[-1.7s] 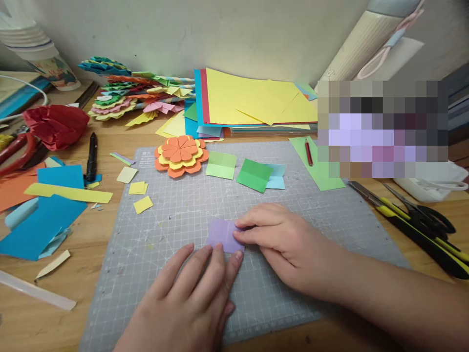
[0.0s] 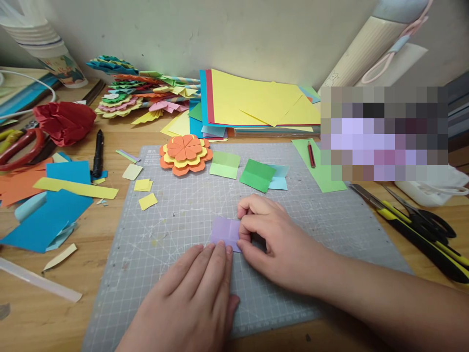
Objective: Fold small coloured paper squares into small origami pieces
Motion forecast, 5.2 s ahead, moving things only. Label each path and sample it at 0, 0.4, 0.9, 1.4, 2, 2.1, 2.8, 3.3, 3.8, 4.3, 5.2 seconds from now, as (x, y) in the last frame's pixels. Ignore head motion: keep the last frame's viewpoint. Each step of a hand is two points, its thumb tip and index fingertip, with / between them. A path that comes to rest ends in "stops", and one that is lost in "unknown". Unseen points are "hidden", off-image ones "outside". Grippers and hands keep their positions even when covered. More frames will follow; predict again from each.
small purple paper: (226, 235) (226, 234) (226, 234) (226, 233) (240, 239) (240, 233) (233, 238) (236, 237) (231, 235) stops
left hand: (229, 294)/(231, 262) (233, 298)/(233, 269) (221, 286)/(227, 278) (231, 294)/(238, 277) (234, 251)/(226, 248) (235, 250)/(228, 253) (225, 240)/(224, 223) (212, 283)/(228, 269) (230, 291)/(239, 261) (229, 295)/(240, 265) (231, 305)/(238, 273)
right hand: (246, 239)/(252, 249) (246, 240)/(252, 250) (243, 239)/(248, 241) (243, 239)/(249, 240) (249, 230)/(247, 238) (259, 216)/(254, 223) (249, 253)/(249, 258) (249, 256)/(247, 257) (247, 238)/(253, 245) (247, 235)/(254, 244) (247, 233)/(254, 243)

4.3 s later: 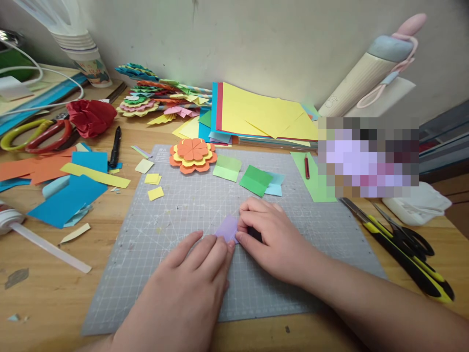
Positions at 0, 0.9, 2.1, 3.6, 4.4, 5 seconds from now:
small purple paper: (227, 230) (227, 230) (232, 230) (230, 207) (235, 216) (230, 218)
left hand: (221, 281)/(232, 257) (222, 289)/(230, 265) (220, 264)/(235, 255) (217, 210)/(223, 214) (223, 220)/(233, 222) (242, 238)/(239, 234)
right hand: (241, 232)/(246, 239) (242, 230)/(247, 239) (269, 254)/(244, 245) (263, 187)/(262, 221) (239, 224)/(248, 238) (237, 217)/(242, 241)

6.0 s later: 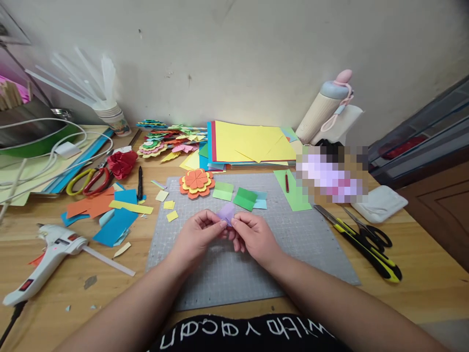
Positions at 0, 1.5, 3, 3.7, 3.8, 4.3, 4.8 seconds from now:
left hand: (231, 222)/(221, 227) (229, 223)/(229, 227) (232, 227)/(225, 230) (228, 225)/(224, 230) (228, 224)/(225, 230) (233, 227)/(231, 235) (232, 230)/(227, 239)

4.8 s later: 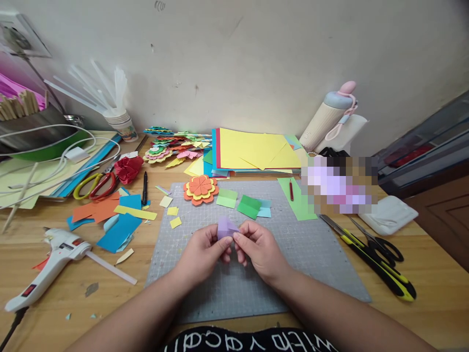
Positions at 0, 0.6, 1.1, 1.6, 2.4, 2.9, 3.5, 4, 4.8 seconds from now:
left hand: (237, 239)/(231, 247) (229, 228)/(224, 233) (232, 232)/(223, 240) (230, 229)/(227, 239) (233, 233)/(226, 241) (233, 232)/(229, 236) (233, 235)/(225, 242) (230, 230)/(225, 240) (235, 234)/(228, 240)
right hand: (234, 233)/(241, 240) (233, 233)/(235, 227) (232, 233)/(236, 236) (231, 235)/(231, 236) (233, 233)/(237, 223) (230, 234)/(234, 240) (230, 235)/(236, 241) (230, 235)/(235, 242) (228, 240)/(242, 244)

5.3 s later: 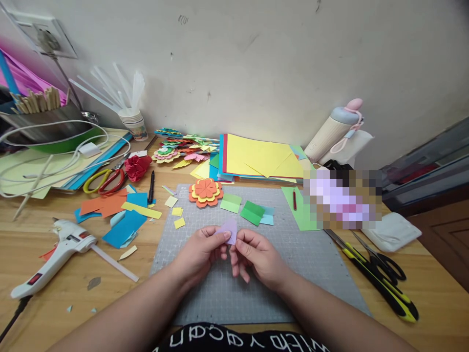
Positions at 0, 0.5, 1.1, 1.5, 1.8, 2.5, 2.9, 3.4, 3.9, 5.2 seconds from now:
small purple paper: (229, 232) (230, 234) (233, 235) (231, 237) (232, 240) (234, 244) (236, 254) (229, 236) (229, 241) (231, 244)
left hand: (233, 233)/(228, 243) (235, 236)/(228, 244) (237, 238)/(233, 244) (237, 240)/(230, 248) (237, 242)/(231, 251) (239, 248)/(230, 254) (241, 260)/(232, 262) (234, 238)/(224, 246) (237, 244)/(226, 251) (227, 250)/(228, 256)
right hand: (235, 241)/(236, 253) (233, 243)/(238, 254) (236, 246)/(245, 252) (234, 247)/(241, 257) (237, 243)/(243, 255) (241, 244)/(250, 256) (242, 244)/(250, 262) (235, 244)/(241, 255) (238, 243)/(245, 253) (237, 250)/(238, 253)

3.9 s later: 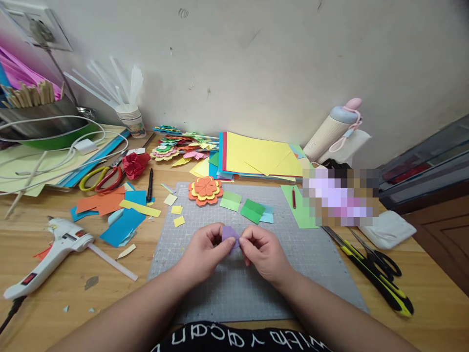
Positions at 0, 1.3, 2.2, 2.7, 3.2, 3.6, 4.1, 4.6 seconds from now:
left hand: (238, 241)/(226, 249) (227, 248)/(228, 254) (229, 242)/(226, 248) (229, 239)/(224, 245) (228, 238)/(222, 245) (228, 237)/(221, 244) (220, 235)/(232, 240) (219, 233)/(227, 242)
right hand: (238, 240)/(246, 251) (237, 248)/(238, 251) (239, 246)/(242, 251) (237, 239)/(241, 246) (236, 237)/(241, 243) (236, 236)/(242, 242) (237, 237)/(241, 243) (240, 258)/(239, 262)

